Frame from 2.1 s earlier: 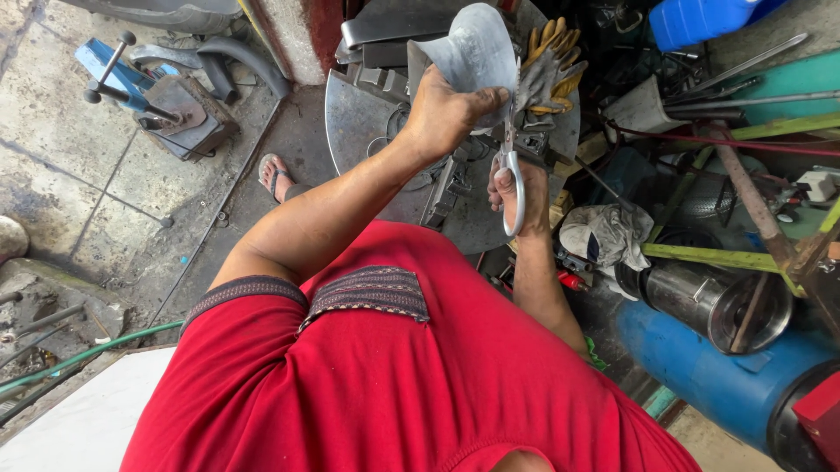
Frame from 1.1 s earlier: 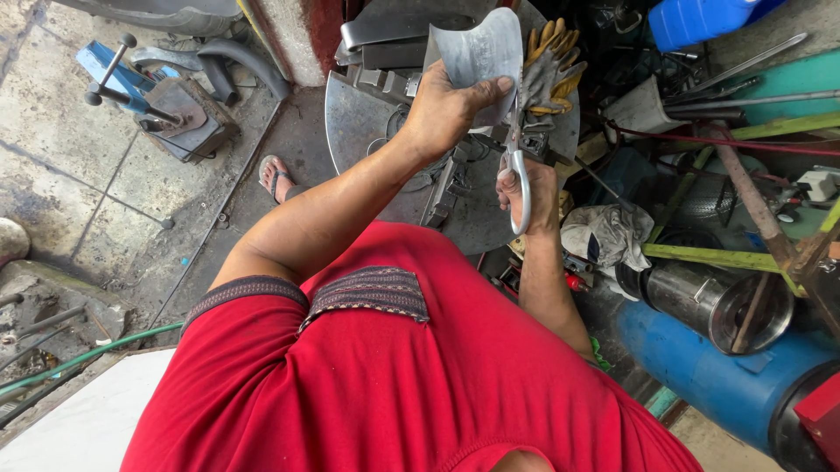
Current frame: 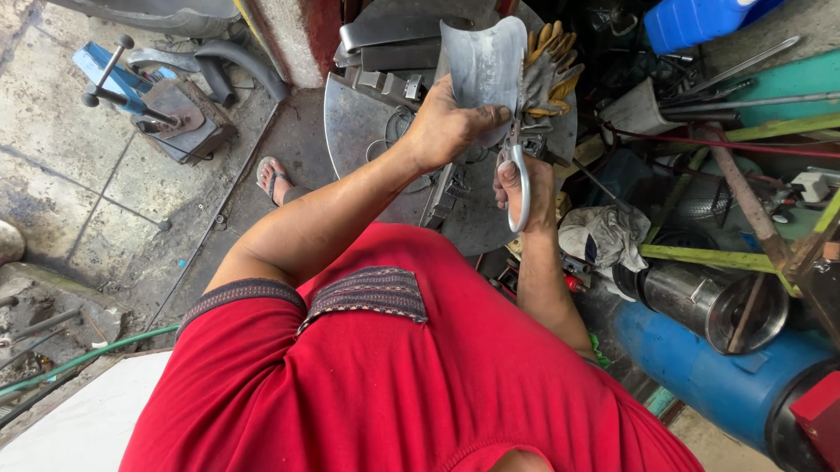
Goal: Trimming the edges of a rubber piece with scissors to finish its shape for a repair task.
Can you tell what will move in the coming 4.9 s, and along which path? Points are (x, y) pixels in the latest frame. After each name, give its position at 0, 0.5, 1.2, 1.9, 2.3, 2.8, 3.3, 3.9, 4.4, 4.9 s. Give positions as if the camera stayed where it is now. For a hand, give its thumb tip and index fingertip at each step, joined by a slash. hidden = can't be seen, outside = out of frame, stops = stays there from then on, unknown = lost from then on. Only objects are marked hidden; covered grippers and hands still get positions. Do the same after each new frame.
curved grey rubber piece: (483, 76) (488, 82) (483, 66) (488, 81) (486, 89) (555, 128) (521, 73) (489, 60) (492, 58) (495, 62)
large silver scissors: (516, 152) (520, 150) (513, 159) (516, 157) (515, 154) (560, 206) (535, 162) (512, 150) stops
left hand: (507, 112)/(502, 105) (507, 128)/(512, 111) (505, 86)/(503, 67) (507, 105)/(504, 98) (505, 114)/(506, 103) (583, 139)/(576, 119) (546, 86)/(531, 72) (512, 69)/(502, 51) (513, 67)/(503, 54) (515, 76)/(508, 61)
right hand: (506, 166)/(496, 178) (504, 163)/(510, 187) (500, 177)/(501, 197) (505, 174)/(500, 194) (503, 169)/(503, 193) (546, 208)/(546, 239) (525, 175)/(516, 177) (502, 168)/(490, 175) (505, 163)/(493, 176) (509, 163)/(495, 180)

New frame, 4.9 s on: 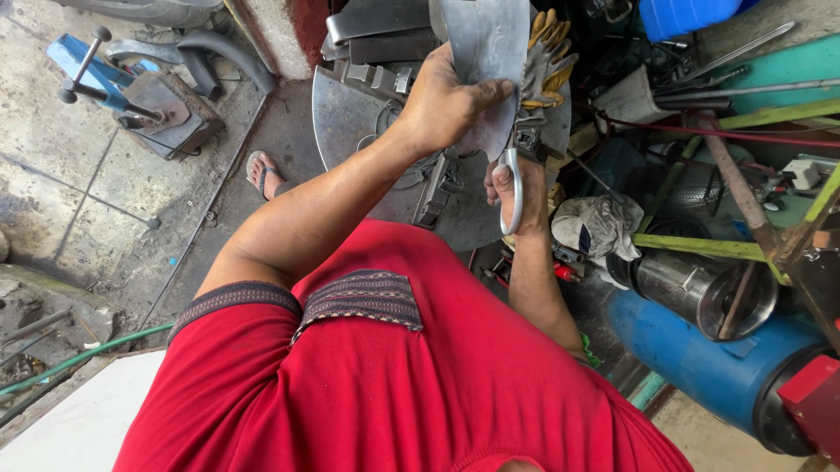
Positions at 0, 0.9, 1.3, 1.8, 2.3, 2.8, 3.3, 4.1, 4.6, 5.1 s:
curved grey rubber piece: (488, 68) (476, 80) (466, 87) (478, 68) (485, 81) (489, 90) (490, 69) (493, 70) (491, 72) (503, 79)
left hand: (509, 83)/(501, 67) (502, 105)/(496, 90) (479, 64)/(491, 58) (503, 80)/(497, 63) (510, 90)/(504, 81) (514, 101)/(512, 87) (513, 69)/(516, 52) (513, 74)/(504, 47) (510, 73)/(503, 48) (521, 93)/(513, 62)
right hand: (503, 172)/(489, 186) (497, 167)/(497, 191) (487, 174)/(496, 184) (483, 170)/(491, 191) (494, 164)/(501, 182) (499, 161)/(508, 181) (503, 176)/(500, 187) (507, 163)/(498, 180) (502, 164)/(501, 179) (509, 157)/(495, 155)

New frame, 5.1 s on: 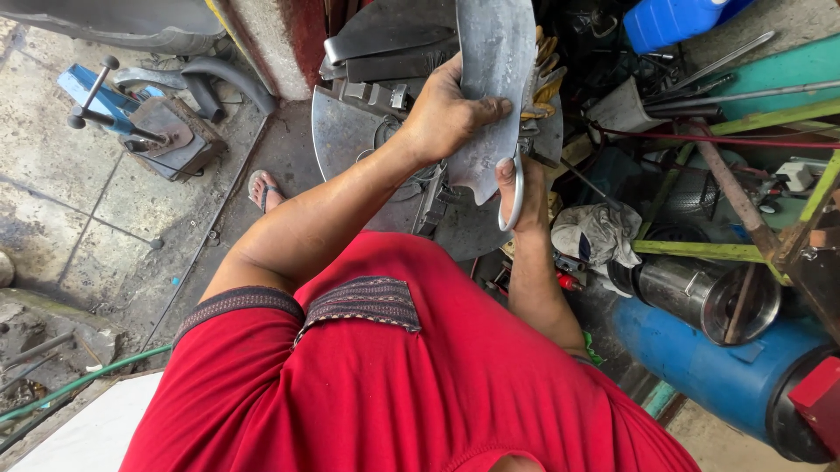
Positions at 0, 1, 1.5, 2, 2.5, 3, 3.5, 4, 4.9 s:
curved grey rubber piece: (493, 92) (488, 69) (489, 76) (492, 63) (493, 66) (490, 71) (487, 81) (493, 82) (481, 84)
left hand: (511, 104)/(502, 76) (505, 81)/(495, 62) (503, 94)/(494, 66) (513, 75)/(502, 86) (513, 71)/(503, 67) (510, 75)/(506, 74) (506, 87)/(499, 66) (515, 75)/(506, 75) (511, 57)/(500, 48)
right hand: (503, 165)/(489, 164) (497, 176)/(498, 198) (497, 173)/(501, 195) (496, 171)/(493, 183) (506, 172)/(491, 182) (500, 176)/(497, 188) (495, 170)/(505, 191) (494, 173)/(493, 185) (494, 174)/(498, 194)

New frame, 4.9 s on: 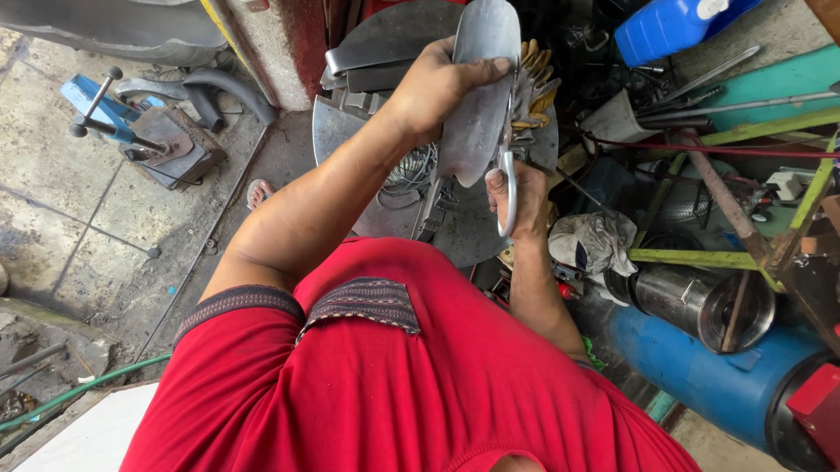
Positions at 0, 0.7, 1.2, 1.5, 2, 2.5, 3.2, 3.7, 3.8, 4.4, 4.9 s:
curved grey rubber piece: (479, 92) (483, 95) (480, 105) (487, 102) (485, 111) (480, 115) (477, 121) (466, 113) (462, 113) (457, 124) (451, 118)
left hand: (508, 66)/(497, 57) (507, 78)/(495, 86) (511, 66)/(503, 68) (516, 82)/(509, 87) (515, 92)/(504, 100) (513, 81)/(512, 78) (513, 100)/(512, 99) (503, 80)/(483, 99) (502, 80)/(477, 96) (501, 86)/(492, 98) (496, 84)/(473, 95)
right hand: (492, 179)/(496, 200) (494, 174)/(490, 189) (496, 172)/(501, 197) (499, 170)/(493, 191) (503, 169)/(491, 190) (498, 171)/(493, 194) (506, 174)/(494, 182) (506, 179)/(502, 185) (505, 181)/(504, 193) (512, 181)/(502, 188) (506, 185)/(498, 189)

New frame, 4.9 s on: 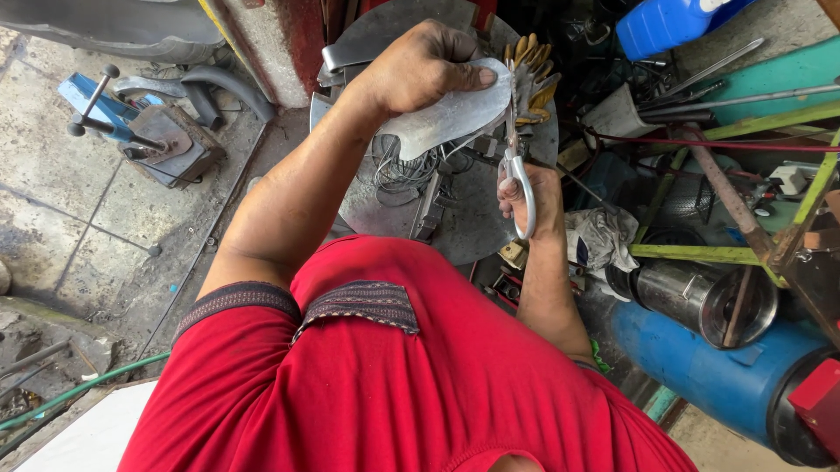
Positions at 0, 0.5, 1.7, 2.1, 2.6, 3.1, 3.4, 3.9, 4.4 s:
curved grey rubber piece: (449, 114) (449, 119) (439, 101) (441, 101) (430, 111) (422, 87) (422, 88) (426, 81) (437, 81)
large silver scissors: (513, 153) (513, 157) (504, 156) (501, 150) (494, 161) stops
left hand: (494, 79)/(471, 90) (491, 94)/(455, 95) (474, 79)/(475, 69) (456, 101)/(474, 155) (440, 105)/(446, 121) (464, 85)/(465, 97) (469, 81)/(473, 96) (476, 79)/(472, 95) (485, 97)/(480, 54)
right hand: (505, 181)/(497, 185) (509, 183)/(499, 187) (497, 176)/(499, 202) (493, 168)/(494, 192) (480, 175)/(487, 206) (478, 180)/(484, 202) (484, 185)/(480, 195) (481, 187)/(483, 200) (489, 188)/(479, 191)

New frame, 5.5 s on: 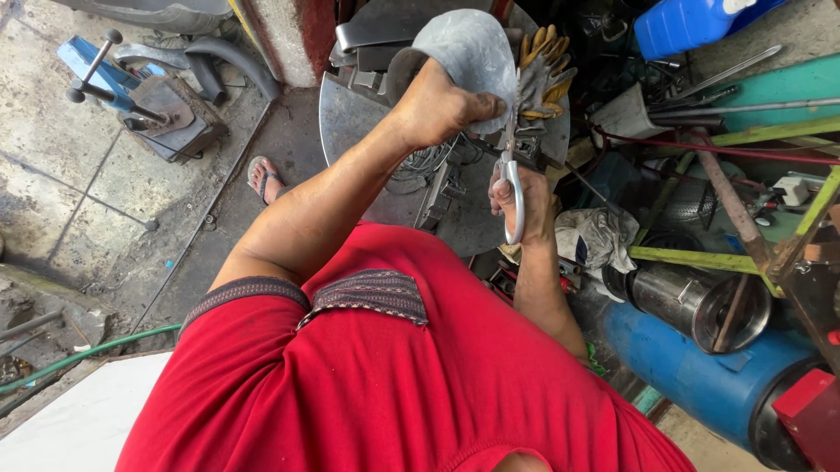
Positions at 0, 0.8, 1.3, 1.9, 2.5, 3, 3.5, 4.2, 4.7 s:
curved grey rubber piece: (465, 63) (476, 61) (480, 66) (484, 60) (485, 66) (489, 79) (485, 73) (489, 78) (491, 86)
left hand: (507, 102)/(519, 43) (511, 93)/(509, 78) (509, 99)/(502, 92) (506, 83)/(498, 64) (508, 91)/(501, 70) (500, 86)/(499, 64) (509, 84)/(503, 65) (508, 94)/(502, 74) (509, 109)/(505, 78)
right hand: (502, 186)/(493, 195) (499, 181)/(484, 180) (498, 177)/(484, 181) (495, 172)/(487, 191) (498, 168)/(490, 191) (501, 171)/(496, 191) (499, 174)/(491, 190) (502, 167)/(492, 189) (505, 164)/(490, 174)

